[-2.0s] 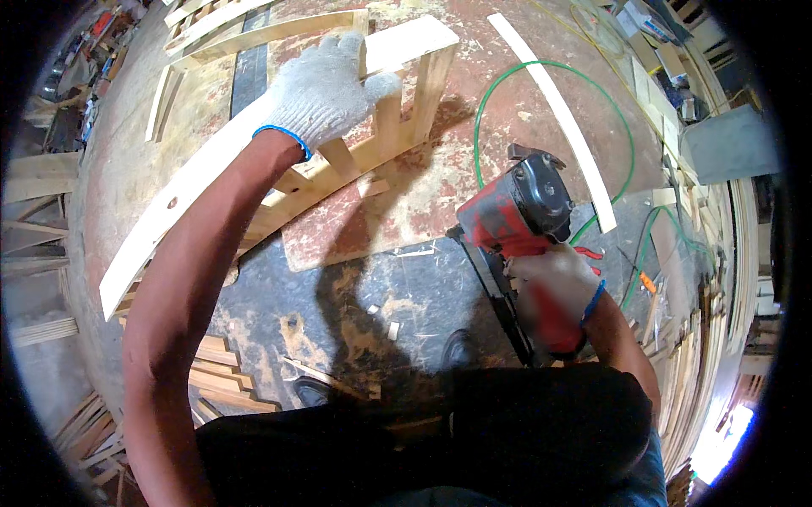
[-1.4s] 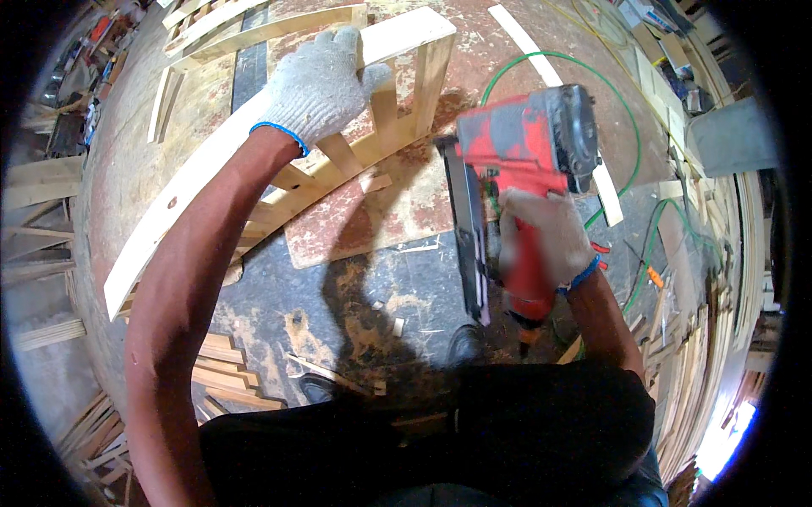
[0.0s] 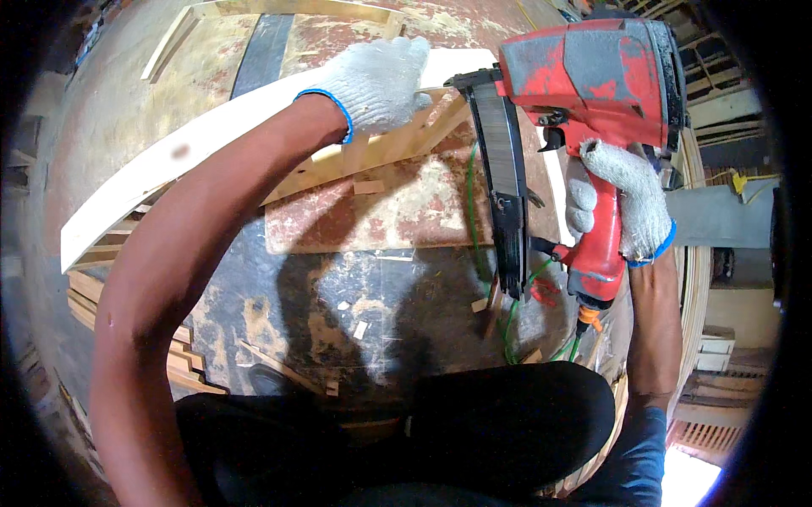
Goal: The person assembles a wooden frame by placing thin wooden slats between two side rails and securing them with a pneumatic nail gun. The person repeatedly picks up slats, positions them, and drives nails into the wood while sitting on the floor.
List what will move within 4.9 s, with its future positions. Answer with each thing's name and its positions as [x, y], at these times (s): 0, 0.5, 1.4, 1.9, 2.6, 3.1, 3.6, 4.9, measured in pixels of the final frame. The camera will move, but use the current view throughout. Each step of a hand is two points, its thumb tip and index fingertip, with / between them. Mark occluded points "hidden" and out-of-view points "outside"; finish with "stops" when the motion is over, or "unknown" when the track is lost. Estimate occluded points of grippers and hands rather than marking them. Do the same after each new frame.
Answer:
curved slatted wooden frame: [298, 146] [292, 149] [295, 155] [296, 146] [309, 120] [290, 148] [278, 134] [220, 172]
red pneumatic nail gun: [577, 133] [570, 94] [547, 85] [583, 126] [524, 305] [498, 331] [480, 343] [480, 343]
left hand: [420, 95]/[412, 55] [428, 100]/[419, 63] [415, 45]/[415, 22] [415, 70]/[413, 33] [387, 110]/[404, 38] [225, 244]/[207, 212] [291, 206]/[286, 217] [194, 240]/[191, 236]
right hand: [588, 143]/[583, 170] [588, 93]/[599, 115] [578, 75]/[593, 103] [578, 140]/[591, 158] [524, 333]/[534, 315] [488, 354]/[508, 325] [409, 251]/[403, 259] [382, 250]/[379, 259]

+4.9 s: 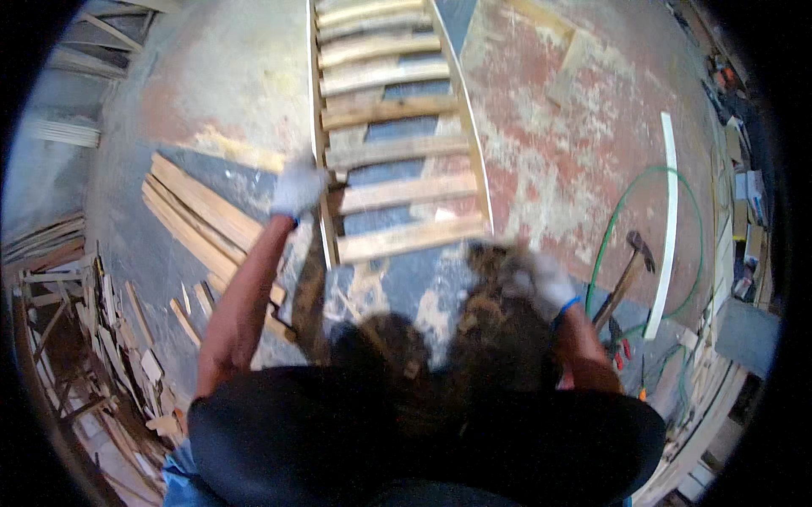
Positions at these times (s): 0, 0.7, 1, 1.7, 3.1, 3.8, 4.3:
left hand: [325, 171]/[320, 166] [245, 310]/[247, 306] [324, 425]/[325, 419] [327, 425]/[319, 421] [279, 340]/[284, 326] [287, 338]/[292, 331] [284, 341]/[285, 332]
right hand: [519, 255]/[509, 261] [536, 190]/[546, 202] [532, 182]/[548, 186] unknown

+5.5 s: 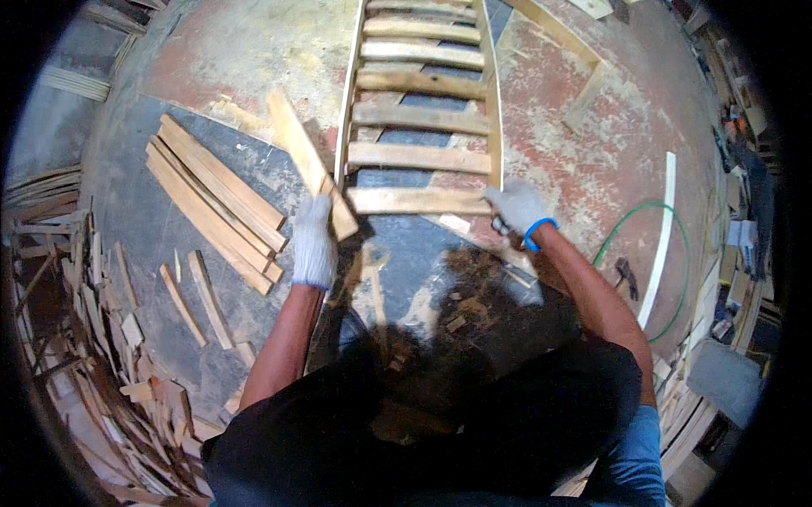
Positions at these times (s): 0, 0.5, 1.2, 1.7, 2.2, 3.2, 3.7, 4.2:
short wooden slat with a knot: [308, 162] [407, 152] [466, 201] [459, 218] [432, 205] [417, 194] stops
left hand: [323, 203]/[330, 205] [403, 201]/[416, 193] [429, 219]/[434, 190] [455, 228]/[450, 221] [446, 216]/[437, 199] [419, 202]/[415, 184] stops
right hand: [486, 198]/[494, 208] [520, 220]/[505, 225] [505, 236]/[478, 243] [554, 234]/[518, 247] [544, 254]/[523, 264] [549, 246]/[535, 260] [477, 169]/[482, 197] [496, 190]/[502, 204]

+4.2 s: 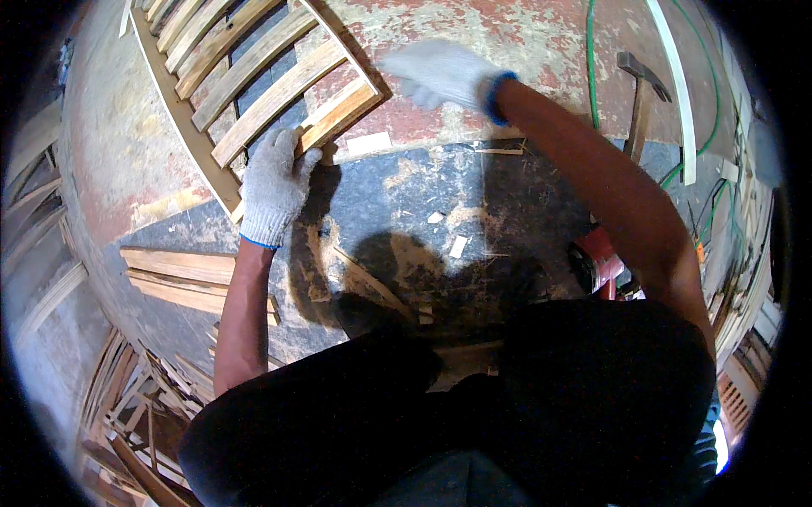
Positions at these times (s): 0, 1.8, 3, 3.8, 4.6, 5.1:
red pneumatic nail gun: [596, 262] [676, 246] [502, 109] [499, 110] [505, 108] [521, 115]
left hand: [315, 153]/[299, 133] [310, 147]/[295, 133] [305, 156]/[296, 134] [304, 157]/[293, 139] [306, 153]/[295, 139] [269, 142]/[247, 121]
right hand: [390, 71]/[416, 77] [643, 243]/[639, 228] [528, 83]/[497, 97] [521, 88]/[496, 102] [530, 84]/[503, 102] [543, 96]/[527, 116]

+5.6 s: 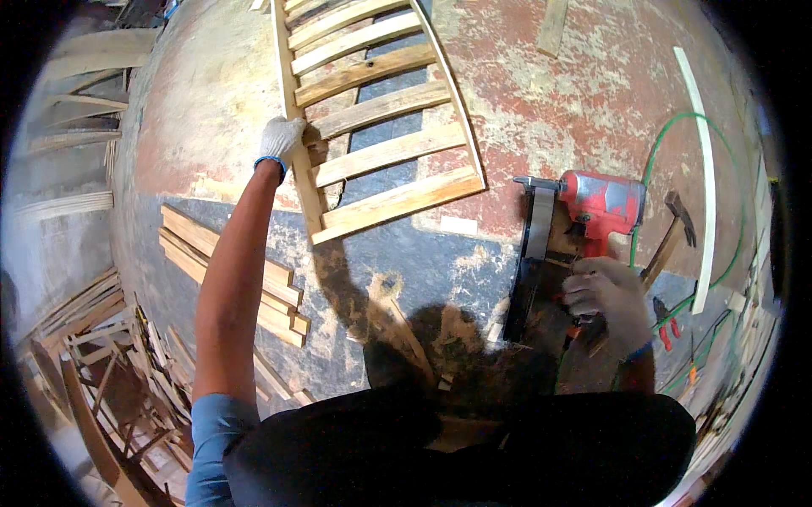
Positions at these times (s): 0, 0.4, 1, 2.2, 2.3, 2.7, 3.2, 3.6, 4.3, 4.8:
curved slatted wooden frame: [365, 79] [358, 144] [324, 134] [407, 142] [410, 139] [410, 171] stops
red pneumatic nail gun: [581, 241] [577, 235] [577, 237] [634, 266] [637, 263] [623, 286] [611, 296] [607, 290] [563, 295] [565, 294]
short wooden slat with a knot: [401, 212] [408, 296] [480, 118] [548, 122] [538, 106] [529, 106] [530, 108] [530, 106] [538, 119] [533, 115]
left hand: [299, 119]/[294, 131] [299, 206]/[304, 209] [334, 198]/[364, 202] [539, 163]/[560, 132] [554, 165]/[585, 146] [548, 186]/[569, 192] [549, 200]/[557, 186] [549, 198]/[561, 184] [547, 185]/[567, 183] [537, 171]/[559, 180]
right hand: [590, 275]/[579, 275] [488, 284]/[479, 292] [600, 204]/[603, 196] [636, 284]/[647, 283] [637, 278]/[649, 276] [624, 309]/[625, 312] [608, 318]/[606, 322] [603, 304]/[595, 307] [561, 311]/[544, 296] [564, 309]/[545, 295]

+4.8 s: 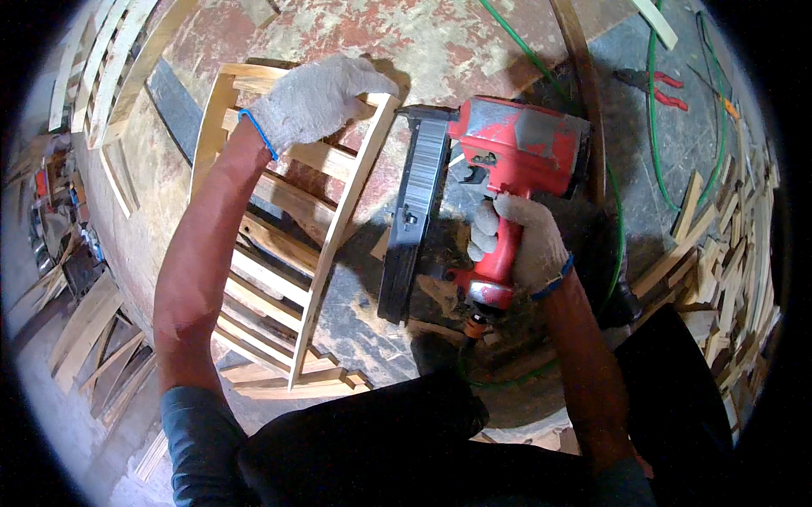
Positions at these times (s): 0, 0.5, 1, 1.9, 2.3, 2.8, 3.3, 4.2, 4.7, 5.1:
curved slatted wooden frame: [273, 237] [273, 237] [273, 237] [273, 237] [273, 237] [264, 236] [244, 222] [199, 234] [195, 188] [196, 189]
red pneumatic nail gun: [488, 184] [484, 183] [477, 192] [471, 196] [468, 195] [508, 156] [525, 98] stops
short wooden slat with a knot: [304, 79] [312, 82] [313, 82] [310, 82] [311, 82] [306, 77] [286, 74] [95, 102] [115, 171] hidden
left hand: [357, 110]/[384, 90] [331, 98]/[343, 67] [327, 96]/[337, 72] [324, 94]/[330, 70] [324, 93]/[330, 69] [317, 92]/[334, 58] [302, 250]/[283, 226] [177, 303]/[179, 301] [258, 292]/[266, 285] [238, 282]/[241, 273]
right hand: [504, 199]/[476, 201] [501, 208]/[491, 222] [509, 209]/[492, 231] [497, 216]/[488, 238] [498, 220]/[489, 239] [537, 163]/[530, 184] [430, 165]/[429, 180] [223, 172]/[222, 180] [347, 155]/[357, 146] [303, 137]/[315, 122]

